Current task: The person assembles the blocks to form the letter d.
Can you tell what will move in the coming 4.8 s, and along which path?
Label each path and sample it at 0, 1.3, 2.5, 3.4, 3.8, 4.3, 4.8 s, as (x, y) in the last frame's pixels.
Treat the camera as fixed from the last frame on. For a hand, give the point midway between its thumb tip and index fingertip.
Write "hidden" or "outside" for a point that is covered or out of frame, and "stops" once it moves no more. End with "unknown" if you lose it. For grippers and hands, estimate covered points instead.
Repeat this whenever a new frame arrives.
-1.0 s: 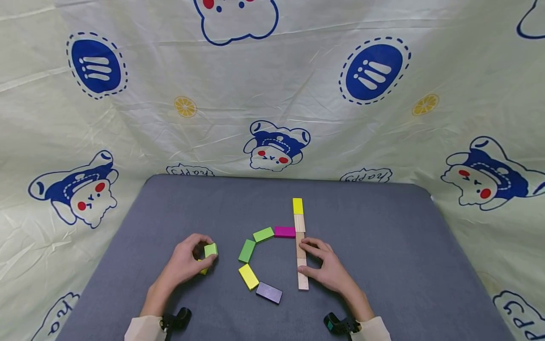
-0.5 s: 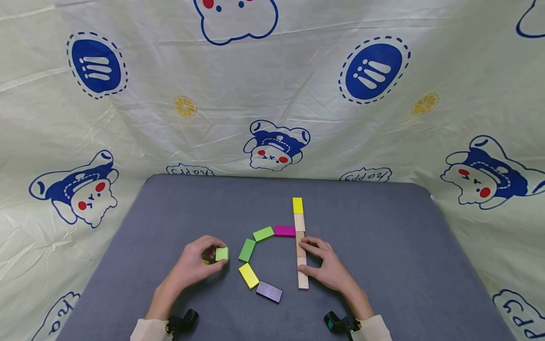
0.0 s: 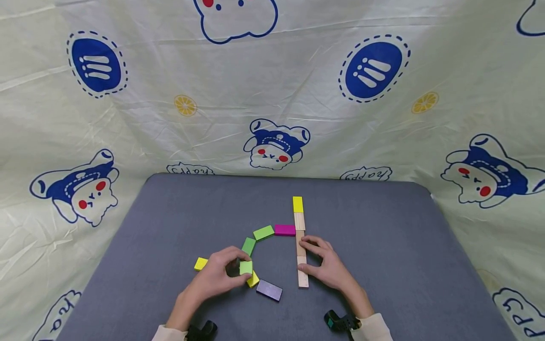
light green cube block: (246, 268) (285, 290) (290, 296) stops
left hand: (260, 268) (300, 290) (304, 296) (292, 275) (259, 257) (226, 249) (219, 251)

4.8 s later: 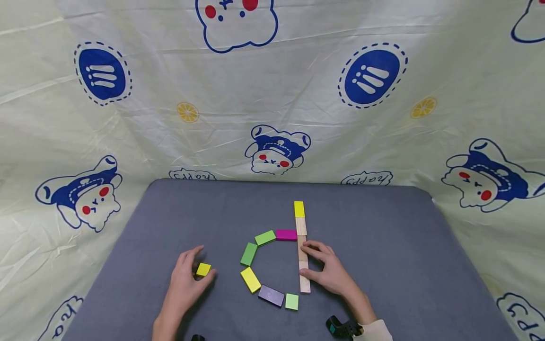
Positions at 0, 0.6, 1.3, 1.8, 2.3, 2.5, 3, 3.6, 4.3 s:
yellow cube block: (204, 270) (204, 270) (204, 270) (212, 261) (239, 255) (253, 260) (280, 274) (304, 297) (305, 301)
left hand: (220, 256) (218, 266) (218, 267) (226, 260) (251, 255) (264, 260) (290, 275) (313, 295) (314, 302)

